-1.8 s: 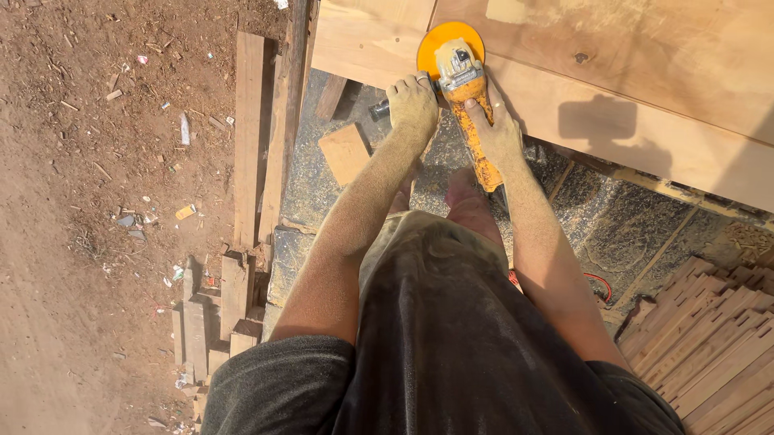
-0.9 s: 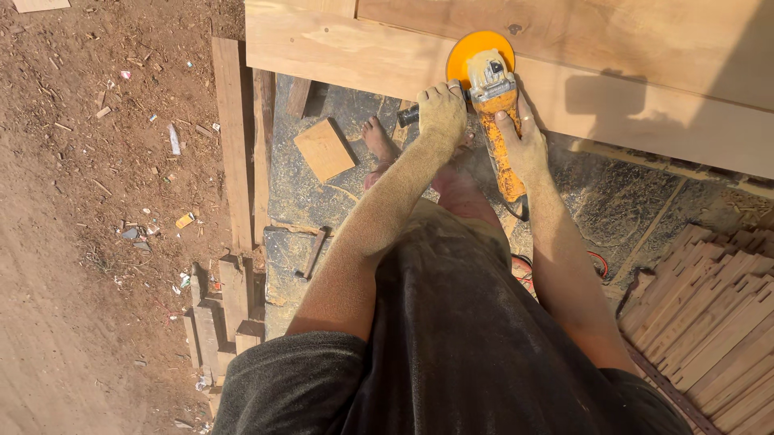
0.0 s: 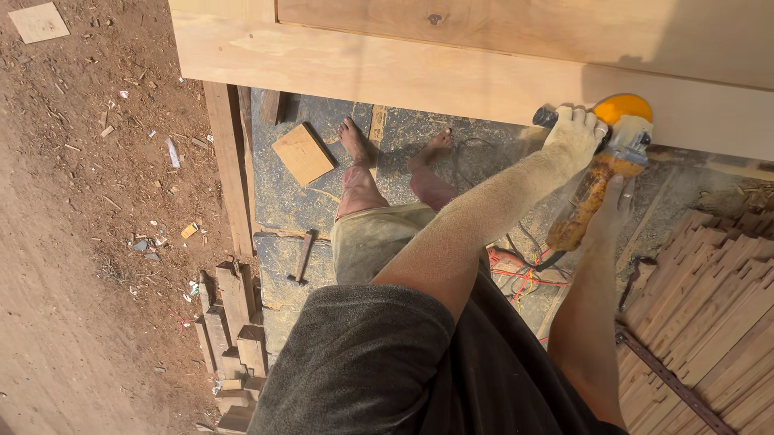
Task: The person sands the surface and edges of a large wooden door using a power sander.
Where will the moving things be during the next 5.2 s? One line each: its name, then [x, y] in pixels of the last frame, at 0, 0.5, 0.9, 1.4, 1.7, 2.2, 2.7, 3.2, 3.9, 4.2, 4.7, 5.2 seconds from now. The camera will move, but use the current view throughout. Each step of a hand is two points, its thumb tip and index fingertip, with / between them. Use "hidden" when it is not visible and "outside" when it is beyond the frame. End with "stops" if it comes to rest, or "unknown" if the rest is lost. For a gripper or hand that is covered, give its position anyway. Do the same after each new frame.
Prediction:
yellow power sander: [611, 166] [449, 121] [323, 107] [287, 71] [388, 137] [639, 246] [551, 36] [212, 51] outside outside outside outside
left hand: [574, 146]/[588, 121] [415, 132]/[408, 101] [306, 118]/[295, 107] [267, 90]/[258, 80] [358, 150]/[352, 139] [583, 230]/[574, 213] [502, 38]/[492, 28] [194, 81]/[171, 75] outside outside outside outside
right hand: [616, 174]/[618, 159] [448, 132]/[463, 109] [312, 113]/[328, 84] [273, 74]/[290, 44] [388, 150]/[408, 126] [636, 251]/[647, 238] [552, 49]/[582, 10] [212, 56]/[217, 7] outside outside outside outside

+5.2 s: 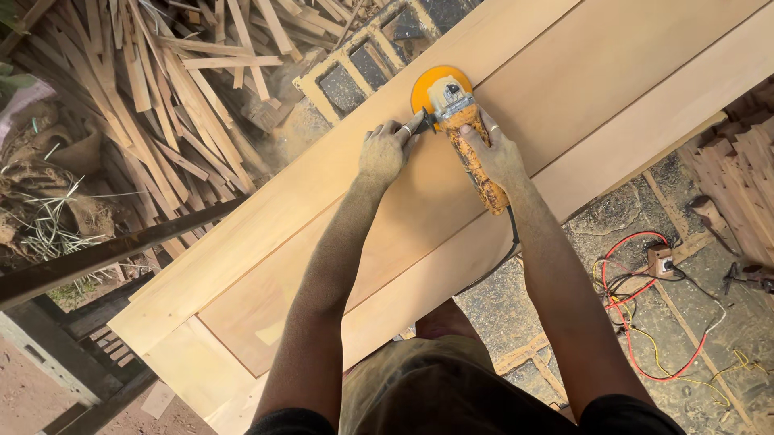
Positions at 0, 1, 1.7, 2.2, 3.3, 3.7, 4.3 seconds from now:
yellow power sander: [460, 123] [324, 223] [284, 271] [208, 364] [325, 260] [389, 226] [304, 250]
left hand: [416, 138]/[420, 113] [303, 245]/[295, 225] [265, 294]/[255, 277] [203, 397]/[189, 387] [304, 283]/[296, 265] [363, 243]/[361, 220] [290, 271]/[277, 256]
right hand: [465, 127]/[480, 106] [323, 236]/[336, 206] [279, 285]/[297, 251] [205, 379]/[214, 340] [326, 271]/[339, 241] [393, 236]/[398, 213] [302, 267]/[311, 235]

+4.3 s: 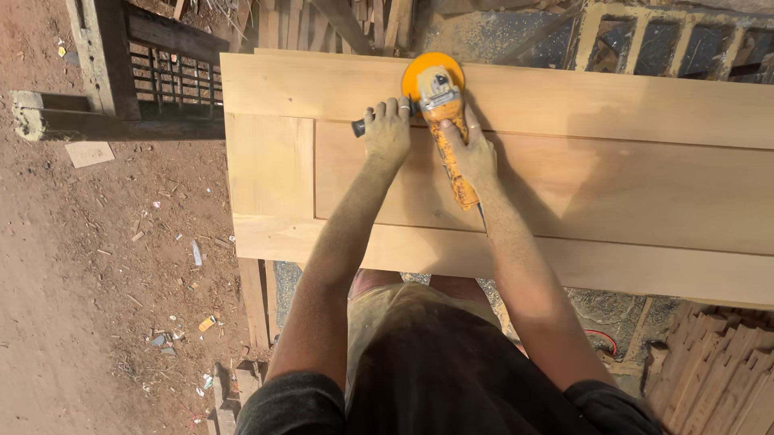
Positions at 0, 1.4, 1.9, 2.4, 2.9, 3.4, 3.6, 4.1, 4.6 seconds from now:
yellow power sander: [445, 116] outside [637, 172] [412, 167] [319, 196] [366, 218] [412, 213] [576, 261] [561, 212]
left hand: [403, 126]/[402, 102] [759, 185]/outside [576, 157]/[605, 139] [368, 178]/[376, 154] [289, 218]/[286, 196] [327, 236]/[331, 212] [369, 227]/[377, 201] [541, 250]/[551, 228] [532, 199]/[540, 180]
right hand: [449, 130]/[468, 107] outside [633, 185]/[647, 166] [411, 177]/[432, 149] [313, 207]/[336, 177] [364, 229]/[382, 202] [416, 223]/[434, 199] [582, 273]/[590, 261] [563, 219]/[576, 202]

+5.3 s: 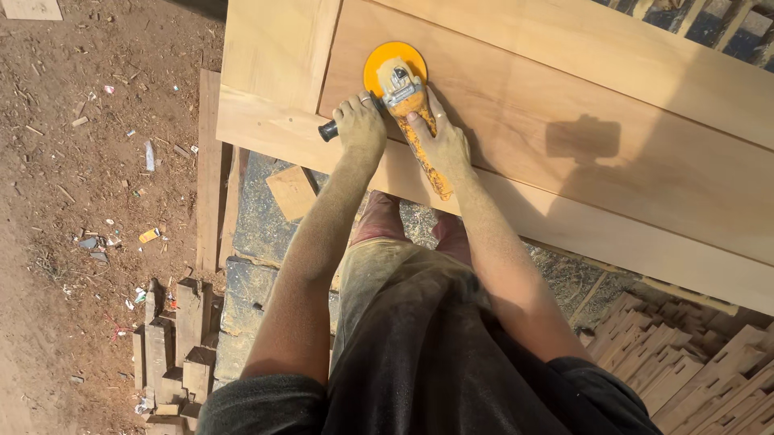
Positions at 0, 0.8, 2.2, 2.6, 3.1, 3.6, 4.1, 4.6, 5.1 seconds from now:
yellow power sander: [409, 106] [665, 195] [404, 112] [547, 153] [683, 213] [612, 75] [440, 58] outside outside
left hand: [371, 115]/[360, 96] [642, 173]/[647, 155] [371, 122]/[361, 105] [511, 148]/[505, 124] [660, 189]/[661, 173] [570, 65]/[577, 40] [400, 74]/[388, 56] [763, 83]/[771, 64] outside
right hand: [412, 117]/[431, 87] [675, 206]/[665, 199] [404, 122]/[422, 96] [557, 162]/[569, 145] [699, 221]/[693, 213] [623, 80]/[629, 69] [453, 64]/[472, 40] outside outside

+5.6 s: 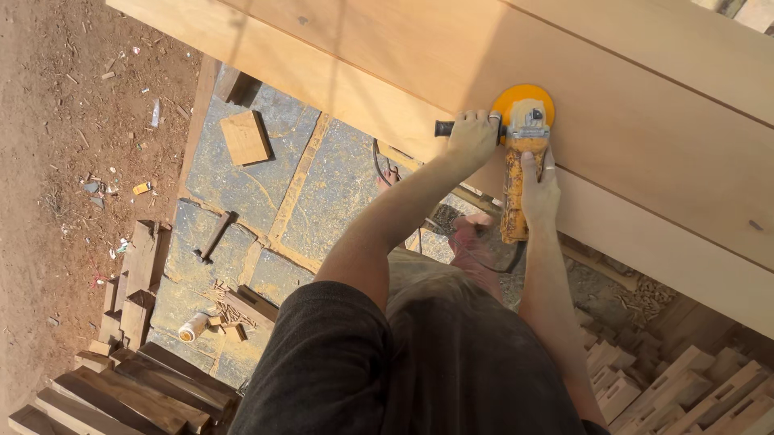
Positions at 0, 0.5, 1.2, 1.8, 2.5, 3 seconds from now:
yellow power sander: [525, 147] [373, 134] [663, 243] [469, 174] [263, 116] [334, 106]
left hand: [492, 130]/[490, 119] [355, 144]/[343, 134] [638, 216]/[638, 201] [440, 170]/[435, 160] [256, 132]/[253, 126] [319, 122]/[312, 112]
right hand: [529, 154]/[547, 142] [372, 142]/[393, 120] [674, 253]/[678, 244] [468, 179]/[473, 162] [241, 121]/[259, 102] [322, 113]/[342, 90]

